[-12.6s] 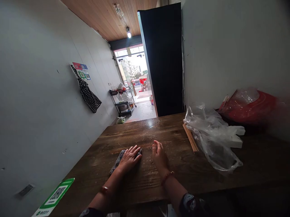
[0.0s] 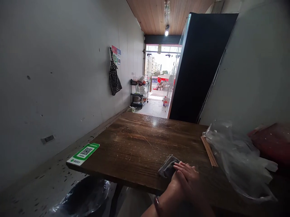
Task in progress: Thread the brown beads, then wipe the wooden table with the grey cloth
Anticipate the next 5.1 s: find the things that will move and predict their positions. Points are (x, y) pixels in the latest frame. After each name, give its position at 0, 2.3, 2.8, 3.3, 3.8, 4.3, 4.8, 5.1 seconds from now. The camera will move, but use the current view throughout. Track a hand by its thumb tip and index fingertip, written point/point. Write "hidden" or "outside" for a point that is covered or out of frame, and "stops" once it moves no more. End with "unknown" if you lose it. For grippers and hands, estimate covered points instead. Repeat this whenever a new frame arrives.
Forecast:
grey cloth: (173, 168) (162, 170) (163, 172) (156, 161) (145, 144) (145, 159) (172, 167) (167, 156)
right hand: (178, 172)/(172, 167) (170, 173)/(164, 167) (164, 183)/(164, 165) (147, 174)/(145, 158) (134, 151)/(137, 141) (136, 176)/(136, 157) (167, 180)/(164, 164) (160, 164)/(159, 152)

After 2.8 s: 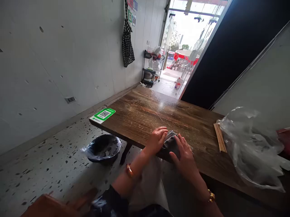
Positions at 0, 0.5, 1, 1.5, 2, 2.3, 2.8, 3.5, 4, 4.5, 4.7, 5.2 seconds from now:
grey cloth: (173, 142) (165, 133) (156, 117) (156, 129) (180, 140) (177, 131) (169, 120) (172, 142) (184, 136) (184, 141) (175, 137) (159, 120)
left hand: (166, 132)/(169, 131) (140, 123)/(140, 118) (138, 120)/(139, 117) (141, 123)/(141, 118) (142, 124)/(141, 119) (142, 125)/(141, 119) stops
right hand: (172, 150)/(175, 137) (156, 141)/(156, 129) (145, 121)/(148, 113) (146, 140)/(147, 126) (174, 149)/(173, 136) (169, 136)/(168, 126) (161, 122)/(163, 115) (164, 153)/(163, 139) (178, 142)/(177, 132) (174, 149)/(176, 137) (164, 150)/(165, 135) (150, 128)/(150, 118)

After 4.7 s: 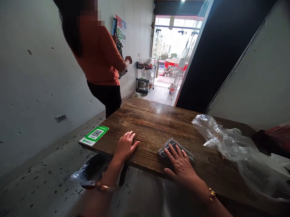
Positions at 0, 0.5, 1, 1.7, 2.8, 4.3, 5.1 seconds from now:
grey cloth: (175, 152) (156, 134) (156, 133) (157, 132) (158, 132) (156, 132) (156, 132)
right hand: (165, 169)/(165, 150) (148, 144)/(147, 132) (148, 141)/(147, 130) (150, 137)/(148, 131) (152, 133)/(149, 132) (148, 141)/(149, 130) (149, 141)/(149, 132)

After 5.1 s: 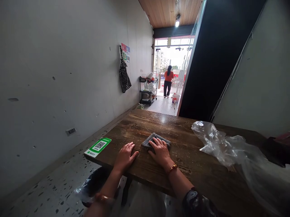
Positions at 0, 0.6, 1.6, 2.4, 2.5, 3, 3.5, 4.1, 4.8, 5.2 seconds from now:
grey cloth: (156, 142) (156, 143) (160, 141) (149, 137) (144, 136) (126, 135) (125, 141) (132, 151) (145, 153) (145, 152)
left hand: (138, 151)/(136, 145) (138, 151)/(136, 145) (159, 141)/(157, 135) (161, 140)/(159, 134) (156, 137)/(154, 132) (137, 132)/(133, 128) (138, 140)/(133, 134) (147, 152)/(142, 144) (162, 157)/(157, 147) (163, 155)/(159, 146)
right hand: (149, 152)/(149, 142) (149, 152)/(149, 142) (155, 144)/(152, 138) (166, 136)/(165, 132) (165, 136)/(164, 132) (163, 137)/(162, 133) (162, 138)/(160, 134) (161, 139)/(159, 136) stops

